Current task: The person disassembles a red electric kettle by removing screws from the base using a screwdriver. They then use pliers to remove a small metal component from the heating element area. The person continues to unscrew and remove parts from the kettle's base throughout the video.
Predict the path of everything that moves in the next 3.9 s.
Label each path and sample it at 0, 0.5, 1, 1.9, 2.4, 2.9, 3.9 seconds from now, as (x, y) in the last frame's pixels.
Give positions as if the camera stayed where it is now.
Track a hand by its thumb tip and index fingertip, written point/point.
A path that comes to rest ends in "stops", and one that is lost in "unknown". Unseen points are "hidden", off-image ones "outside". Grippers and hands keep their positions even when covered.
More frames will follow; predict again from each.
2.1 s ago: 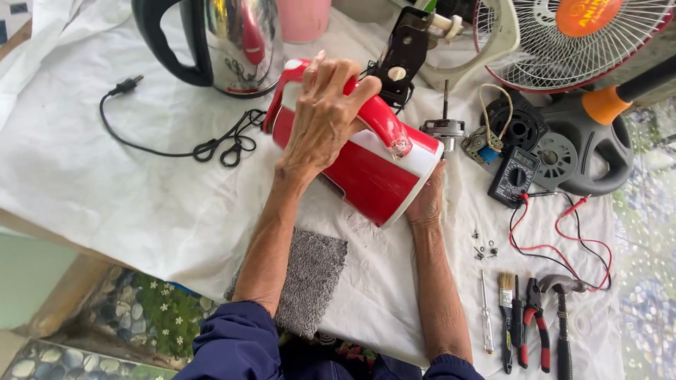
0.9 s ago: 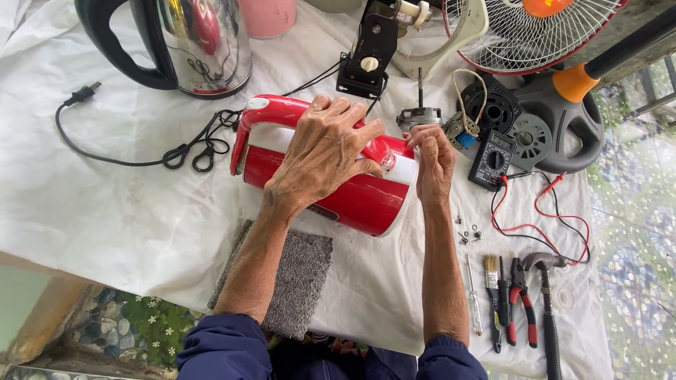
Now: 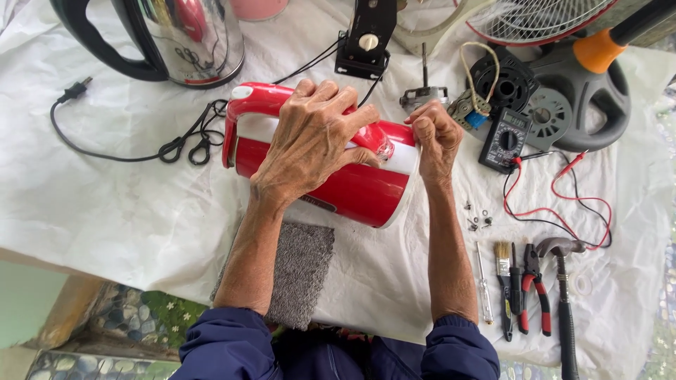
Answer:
red electric kettle: (322, 160) (319, 156) (320, 152) (348, 146) (345, 147) (340, 149) (314, 139)
clear-handled screwdriver: (483, 283) (483, 283) (483, 283) (483, 283) (483, 283) (482, 283) (428, 177)
small metal screw: hidden hidden hidden (408, 162) (391, 158) (373, 154) (367, 146)
small metal screw: hidden hidden hidden (384, 198) (367, 194) (348, 190) (337, 184)
small metal screw: hidden hidden hidden (379, 167) (358, 159) (333, 151) (329, 145)
left hand: (377, 160)/(364, 120) (376, 157)/(363, 117) (365, 148)/(369, 110) (381, 175)/(380, 99) unknown
right hand: (420, 117)/(415, 138) (428, 126)/(413, 138) (406, 159)/(406, 137) (404, 185)/(408, 146) (436, 226)/(440, 220) (475, 293)/(484, 293) (435, 187)/(438, 171)

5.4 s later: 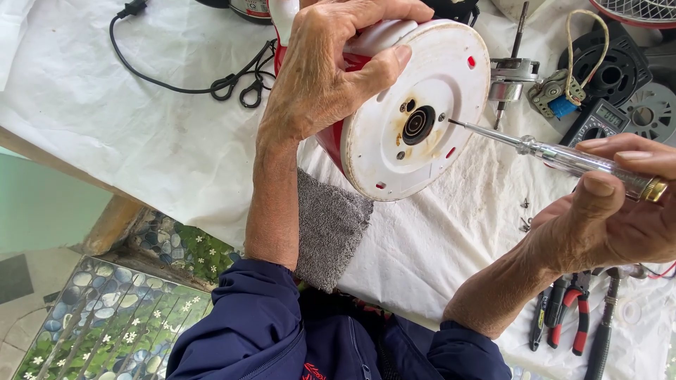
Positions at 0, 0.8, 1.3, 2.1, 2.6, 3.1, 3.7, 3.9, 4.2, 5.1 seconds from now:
clear-handled screwdriver: (544, 151) (535, 148) (536, 140) (540, 144) (538, 144) (538, 137) (538, 139) (536, 153) (493, 163) (540, 144)
right hand: (594, 160)/(629, 158) (582, 161)/(613, 159) (601, 157)/(625, 137) (598, 149)/(618, 137) (584, 148)/(643, 146) (589, 143)/outside (596, 143)/(663, 135) (590, 142)/(628, 133) (587, 132)/(584, 116) (581, 133)/(633, 124)

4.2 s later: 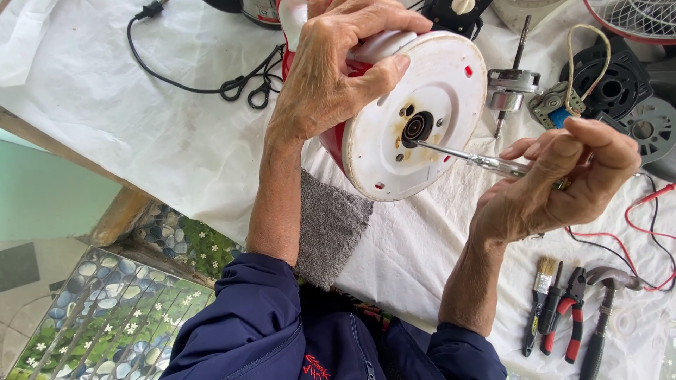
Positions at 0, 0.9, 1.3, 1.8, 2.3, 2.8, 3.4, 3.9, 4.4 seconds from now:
clear-handled screwdriver: (486, 163) (536, 148) (538, 142) (535, 141) (531, 143) (535, 134) (532, 147) (513, 160) (512, 168)
right hand: (576, 139)/(575, 125) (574, 142)/(622, 135) (573, 137)/(621, 136) (569, 135)/(616, 139) (564, 145)/(641, 139) (578, 136)/(630, 118) (579, 150)/(620, 152) (512, 173)/(532, 155) (513, 183)/(528, 163)

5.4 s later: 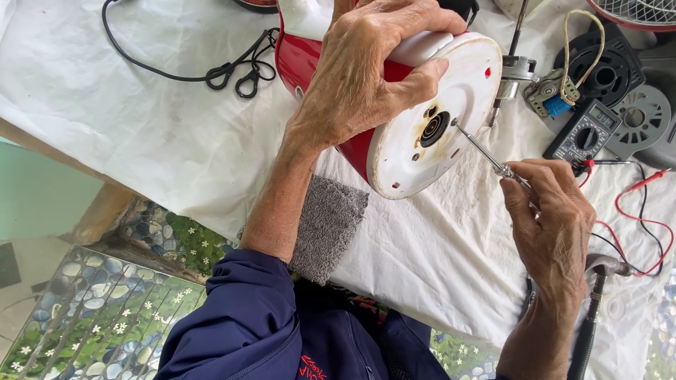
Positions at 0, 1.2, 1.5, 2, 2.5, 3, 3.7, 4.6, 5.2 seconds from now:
red electric kettle: (389, 95) (389, 90) (390, 91) (392, 91) (389, 92) (416, 104) (411, 90) (396, 91) (389, 84)
clear-handled screwdriver: (504, 170) (495, 129) (477, 136) (465, 145) (511, 141) (549, 199) (491, 169) (485, 167) (478, 146)
small metal screw: (455, 122) (459, 124) (460, 123) (460, 125) (495, 135) (528, 200) hidden hidden hidden
small metal screw: (415, 157) (419, 156) (420, 157) (421, 158) (419, 158) (440, 163) (434, 156) (425, 156) (422, 151)
small metal screw: (427, 113) hidden hidden hidden hidden hidden (446, 115) (432, 114) (433, 108)
left hand: (436, 72)/(457, 36) (445, 76)/(469, 40) (451, 78)/(470, 44) (450, 78)/(470, 43) (447, 82)/(467, 45) (461, 84)/(433, 60) (455, 73)/(483, 34) (450, 70)/(468, 34) (445, 65)/(468, 24)
right hand: (500, 183)/(509, 169) (456, 129)/(477, 122) (462, 127)/(475, 126) (455, 138)/(475, 124) (497, 142)/(510, 136) (530, 204)/(537, 203) (482, 178)/(498, 157) (477, 176)/(493, 155) (493, 163)/(487, 151)

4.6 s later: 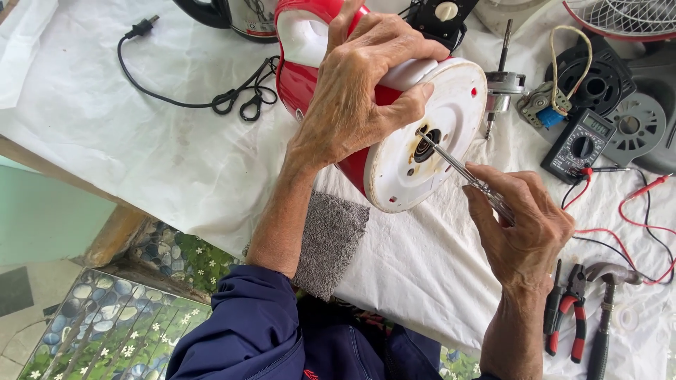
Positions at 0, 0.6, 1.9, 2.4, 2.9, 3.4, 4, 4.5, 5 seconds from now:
clear-handled screwdriver: (472, 180) (462, 161) (478, 159) (474, 166) (466, 160) (485, 218) (472, 211) stops
right hand: (466, 188)/(478, 169) (478, 176)/(471, 166) (482, 177)/(479, 152) (482, 180)/(472, 156) (489, 183)/(477, 165) (472, 225)/(478, 208) (466, 219)/(466, 203) (472, 220)/(469, 200) (476, 218)/(471, 205)

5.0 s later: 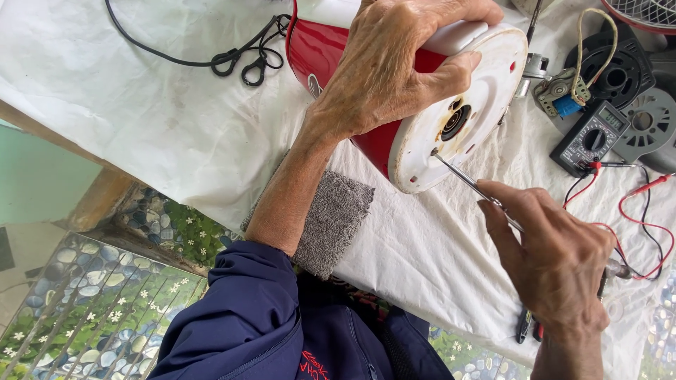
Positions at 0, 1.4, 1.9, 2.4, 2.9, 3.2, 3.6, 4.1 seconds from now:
clear-handled screwdriver: (488, 196) (518, 202) (494, 173) (500, 172) (508, 156) (507, 152) (519, 160) (499, 166)
small metal screw: (434, 153) (501, 199) hidden hidden hidden hidden hidden hidden
left hand: (467, 67)/(491, 20) (477, 78)/(499, 33) (474, 81)/(500, 39) (477, 77)/(497, 41) (479, 77)/(497, 38) (479, 72)/(499, 33) (479, 78)/(503, 35) (479, 79)/(502, 38)
right hand: (489, 204)/(486, 191) (506, 202)/(518, 197) (485, 180)/(494, 162) (487, 176)/(501, 156) (508, 163)/(516, 148) (515, 156)/(521, 154) (510, 166)/(521, 154) (477, 171)/(502, 160)

